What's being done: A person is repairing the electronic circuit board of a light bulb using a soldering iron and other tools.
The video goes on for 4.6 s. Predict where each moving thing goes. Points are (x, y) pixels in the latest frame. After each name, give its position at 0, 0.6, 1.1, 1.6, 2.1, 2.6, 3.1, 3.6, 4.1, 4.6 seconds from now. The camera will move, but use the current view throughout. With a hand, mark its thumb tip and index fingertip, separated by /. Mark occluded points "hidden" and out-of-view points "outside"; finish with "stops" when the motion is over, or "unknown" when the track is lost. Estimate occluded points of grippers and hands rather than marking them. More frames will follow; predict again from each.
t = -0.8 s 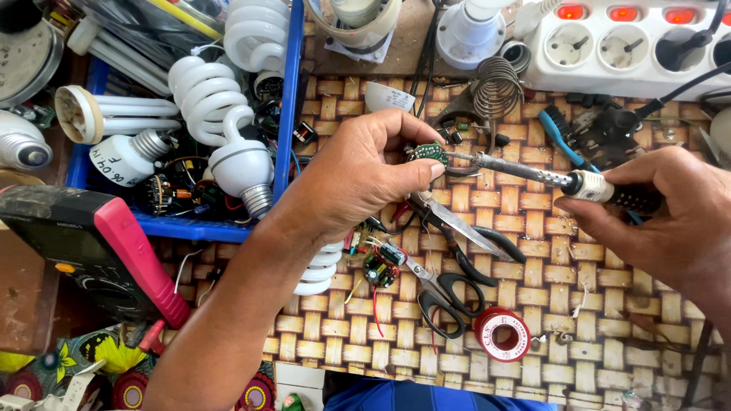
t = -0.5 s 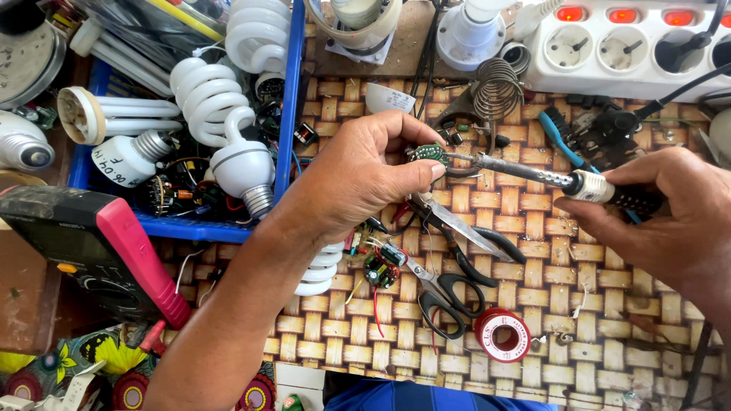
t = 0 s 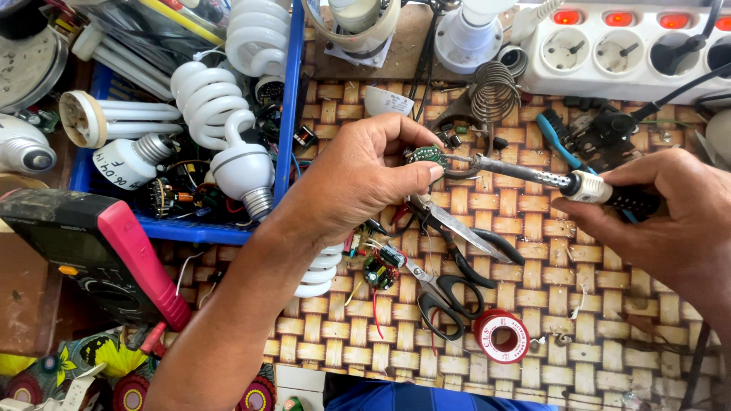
small green circuit board: (426, 156) (427, 157) (432, 158) (430, 142) (418, 136) (420, 141) stops
soldering iron: (557, 180) (558, 181) (549, 173) (495, 170) (556, 171) stops
left hand: (440, 171)/(439, 153) (440, 173)/(442, 151) (446, 175)/(445, 151) (446, 157)/(441, 136) (430, 149)/(428, 126) (432, 154)/(430, 137) (429, 156)/(430, 136) (432, 157)/(434, 145) (432, 157)/(434, 143) (431, 158)/(430, 140)
right hand: (561, 207)/(616, 179) (564, 208)/(618, 177) (551, 204)/(587, 185) (520, 198)/(503, 213) (564, 198)/(594, 171) (563, 199)/(588, 178) (558, 197)/(590, 170) (559, 197)/(577, 176) (567, 199)/(613, 160) (563, 203)/(615, 163)

